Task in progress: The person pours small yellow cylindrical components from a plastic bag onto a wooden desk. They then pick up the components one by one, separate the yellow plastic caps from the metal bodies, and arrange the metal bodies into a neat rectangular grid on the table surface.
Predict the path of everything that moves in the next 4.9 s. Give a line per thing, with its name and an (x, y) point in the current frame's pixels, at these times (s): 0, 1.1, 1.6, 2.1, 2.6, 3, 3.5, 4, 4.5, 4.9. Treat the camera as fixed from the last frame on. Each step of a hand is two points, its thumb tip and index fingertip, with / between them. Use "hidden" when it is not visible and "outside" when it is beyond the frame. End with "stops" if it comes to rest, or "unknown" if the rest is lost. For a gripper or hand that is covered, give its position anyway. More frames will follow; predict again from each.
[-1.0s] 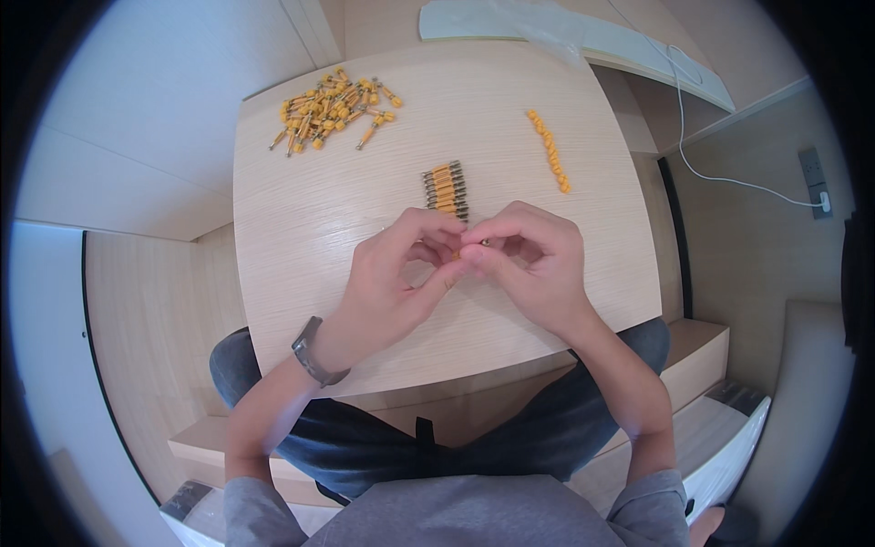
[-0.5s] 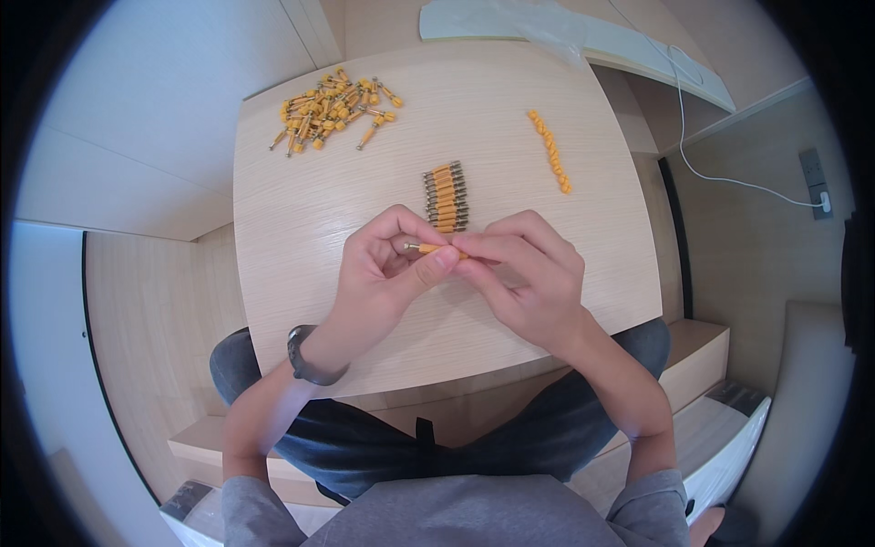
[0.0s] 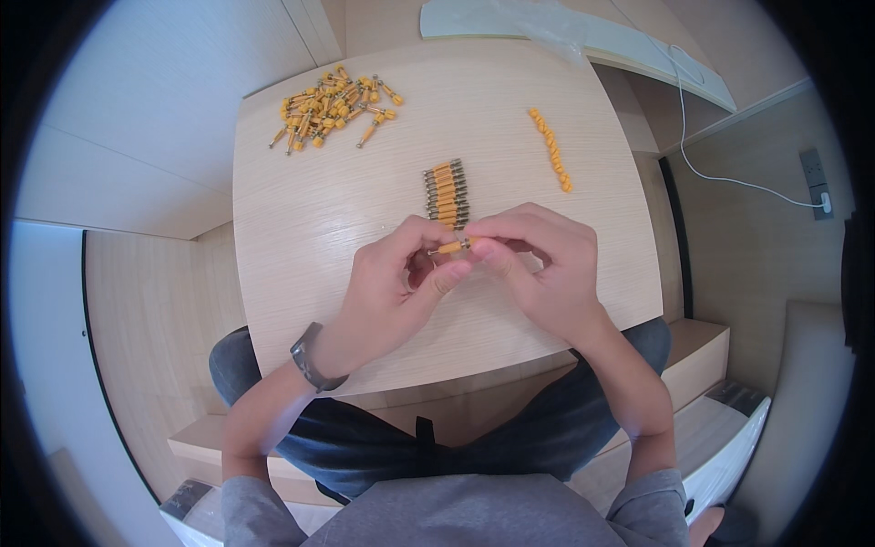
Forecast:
left hand: (454, 250)/(450, 260) (427, 216)/(424, 285) (431, 221)/(425, 287) (443, 238)/(433, 276) (449, 266)/(444, 254) (447, 259)/(447, 240) (445, 257)/(449, 240) (425, 245)/(427, 239) (412, 238)/(415, 230) (342, 160)/(341, 144)
right hand: (471, 248)/(466, 228) (589, 194)/(586, 187) (580, 201)/(585, 189) (576, 196)/(583, 187) (582, 187)/(590, 176) (493, 250)/(493, 238) (465, 257)/(462, 247) (463, 245)/(465, 238) (456, 247)/(456, 241) (482, 223)/(485, 219)

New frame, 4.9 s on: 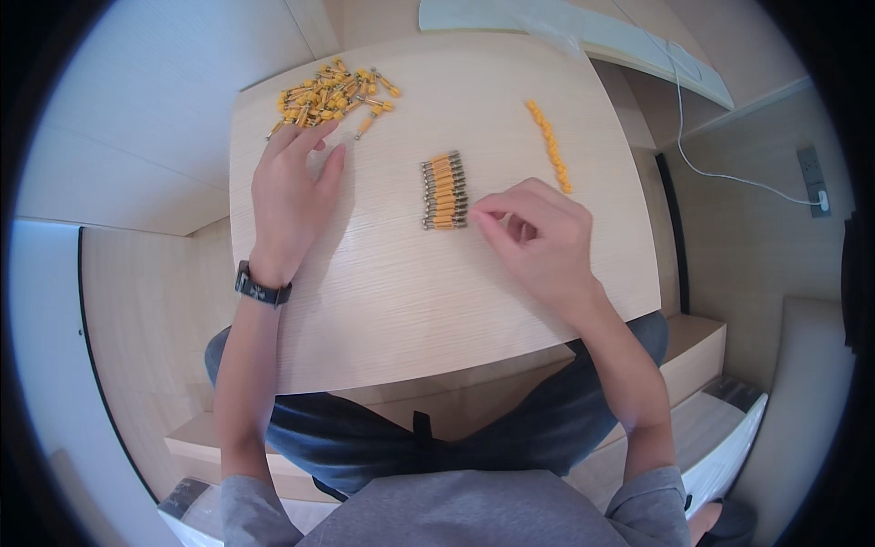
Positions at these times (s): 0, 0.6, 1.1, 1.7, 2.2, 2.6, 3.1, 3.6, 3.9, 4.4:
metal bolt with yellow sleeve: hidden hidden (332, 140) (415, 211) (440, 222) (441, 224) (445, 234) (445, 236) (454, 243) (460, 259)
yellow plastic cap: hidden hidden hidden (439, 219) (467, 224) (468, 221) (470, 230) (466, 232) (480, 239) (584, 197)
bolt with yellow cap: (368, 123) (368, 123) (384, 125) (410, 135) (426, 155) stops
bolt with yellow cap: hidden (352, 122) (360, 113) (388, 134) (393, 154) stops
left hand: (340, 152)/(339, 137) (344, 141)/(336, 120) (342, 142)/(341, 132) (432, 215)/(435, 193) (446, 230)/(446, 214) (438, 232)/(433, 225) (444, 240)/(435, 237) (444, 236)/(429, 252) (441, 222)/(408, 285) (455, 261)/(434, 267)
right hand: (480, 215)/(483, 211) (514, 188)/(515, 184) (511, 190)/(513, 186) (462, 229)/(466, 213) (456, 236)/(464, 227) (463, 235)/(475, 237) (465, 238)/(467, 216) (468, 236)/(462, 221) (485, 241)/(478, 235) (584, 200)/(591, 185)

